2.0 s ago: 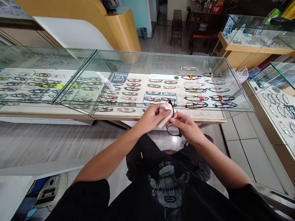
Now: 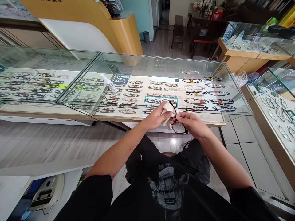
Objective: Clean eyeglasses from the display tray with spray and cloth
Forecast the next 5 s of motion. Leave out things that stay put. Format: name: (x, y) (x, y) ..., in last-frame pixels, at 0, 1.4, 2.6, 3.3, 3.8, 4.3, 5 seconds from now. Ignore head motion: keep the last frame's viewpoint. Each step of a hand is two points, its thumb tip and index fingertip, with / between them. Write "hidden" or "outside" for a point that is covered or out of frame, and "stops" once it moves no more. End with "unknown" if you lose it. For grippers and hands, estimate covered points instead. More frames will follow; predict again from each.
left hand: (174, 113)/(171, 111) (178, 116)/(173, 110) (179, 115)/(175, 108) (178, 118)/(173, 110) (174, 105)/(170, 109) (177, 104)/(173, 108) (176, 102)/(172, 109)

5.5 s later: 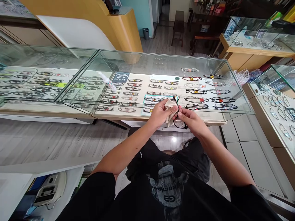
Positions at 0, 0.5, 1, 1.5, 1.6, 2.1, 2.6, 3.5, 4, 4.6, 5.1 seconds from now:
black round-framed eyeglasses: (178, 114) (180, 113) (181, 114) (179, 113) (180, 114) (179, 114) (186, 102) (179, 104) stops
beige cleaning cloth: (171, 111) (173, 110) (171, 112) (170, 110) (170, 112) (170, 113) (172, 117) (173, 117) (173, 119) (177, 120) (178, 120)
left hand: (180, 109)/(175, 107) (183, 116)/(176, 108) (177, 104)/(173, 108) (176, 103)/(172, 107) (175, 103)/(173, 106) (175, 101)/(176, 106) (174, 108)/(174, 113) (181, 111)/(180, 110) (178, 108)/(182, 110) (179, 108)/(180, 109) (181, 114)/(179, 112)
right hand: (178, 113)/(175, 119) (180, 112)/(178, 118) (181, 113)/(179, 118) (178, 112)/(177, 118) (179, 111)/(178, 117) (179, 111)/(178, 117) (189, 102)/(188, 106) (177, 107)/(179, 109) (175, 111)/(178, 107) (179, 107)/(179, 109) (180, 105)/(181, 107)

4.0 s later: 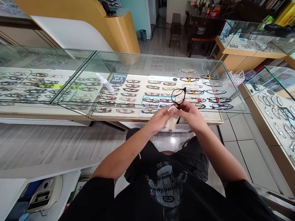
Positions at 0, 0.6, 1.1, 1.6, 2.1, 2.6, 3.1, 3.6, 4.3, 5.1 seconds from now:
left hand: (175, 108)/(179, 110) (176, 108)/(178, 109) (178, 114)/(177, 112) (178, 115)/(178, 109) (177, 109)/(177, 108) (181, 117)/(178, 106) (174, 111)/(177, 111) (178, 110)/(179, 110) (179, 114)/(179, 112) (180, 118)/(179, 110)
right hand: (172, 111)/(175, 108) (177, 107)/(177, 109) (177, 105)/(178, 107) (180, 102)/(181, 106) (177, 105)/(177, 107) (178, 103)/(178, 106) (180, 106)/(179, 106) (180, 108)/(178, 107) (183, 109)/(182, 106) (180, 107)/(179, 107)

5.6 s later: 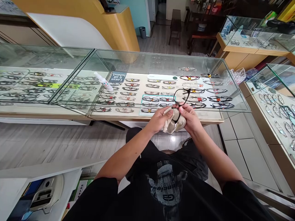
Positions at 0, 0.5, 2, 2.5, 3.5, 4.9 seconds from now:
black round-framed eyeglasses: (179, 105) (180, 103) (183, 100) (182, 101) (184, 98) (203, 87)
beige cleaning cloth: (174, 120) (175, 119) (178, 118) (178, 118) (174, 114) (146, 91)
left hand: (173, 111)/(177, 111) (180, 120)/(179, 109) (184, 117)/(179, 109) (184, 107)/(179, 107) (178, 109)/(174, 112) (146, 91)/(148, 89)
right hand: (180, 108)/(179, 106) (180, 106)/(180, 107) (183, 102)/(183, 105) (183, 103)/(183, 106) (185, 99)/(185, 103) (206, 88)/(204, 90)

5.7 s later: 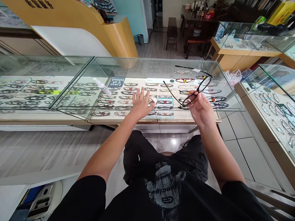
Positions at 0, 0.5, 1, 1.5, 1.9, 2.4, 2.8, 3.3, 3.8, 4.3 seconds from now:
black round-framed eyeglasses: (197, 91) (192, 99) (179, 105) (176, 110) (176, 110) (179, 106) (187, 99) (199, 93) (212, 84) (212, 65)
left hand: (155, 103)/(149, 91) (164, 101)/(170, 98) (167, 104)/(174, 101) (167, 101)/(168, 94) (171, 105)/(172, 105) (175, 110)/(175, 111) (188, 104)/(185, 104) (191, 97)/(191, 98) (197, 86)/(193, 85) (201, 67)/(201, 67)
right hand: (199, 93)/(198, 95) (194, 101)/(192, 104) (182, 107)/(180, 110) (179, 113)/(177, 115) (178, 112)/(177, 114) (181, 109)/(179, 110) (189, 104)/(185, 103) (211, 92)/(210, 92) (228, 84)/(226, 88) (222, 66)/(221, 70)

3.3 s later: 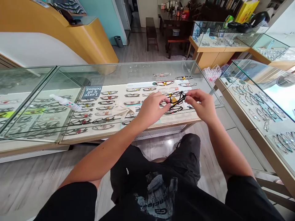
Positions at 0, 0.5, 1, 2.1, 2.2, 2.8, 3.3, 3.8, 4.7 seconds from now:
black round-framed eyeglasses: (174, 99) (187, 88) (188, 66) (178, 71) (178, 71) (181, 74) stops
dark oval-framed eyeglasses: (184, 78) (184, 78) (184, 78) (184, 78) (184, 78) (181, 77) (146, 92) (141, 120) (155, 130)
left hand: (169, 104)/(168, 105) (173, 91)/(170, 90) (178, 69)/(177, 69) (170, 75)/(171, 75) (169, 74)/(171, 75) (159, 86)/(159, 89) (147, 99)/(151, 101) (140, 122)/(141, 123) (136, 127)/(139, 125)
right hand: (186, 98)/(186, 97) (201, 87)/(201, 90) (198, 67)/(197, 70) (186, 75)/(184, 75) (185, 76)/(183, 76) (185, 76)/(184, 75) (154, 92)/(151, 91) (145, 121)/(142, 118) (156, 130)/(159, 131)

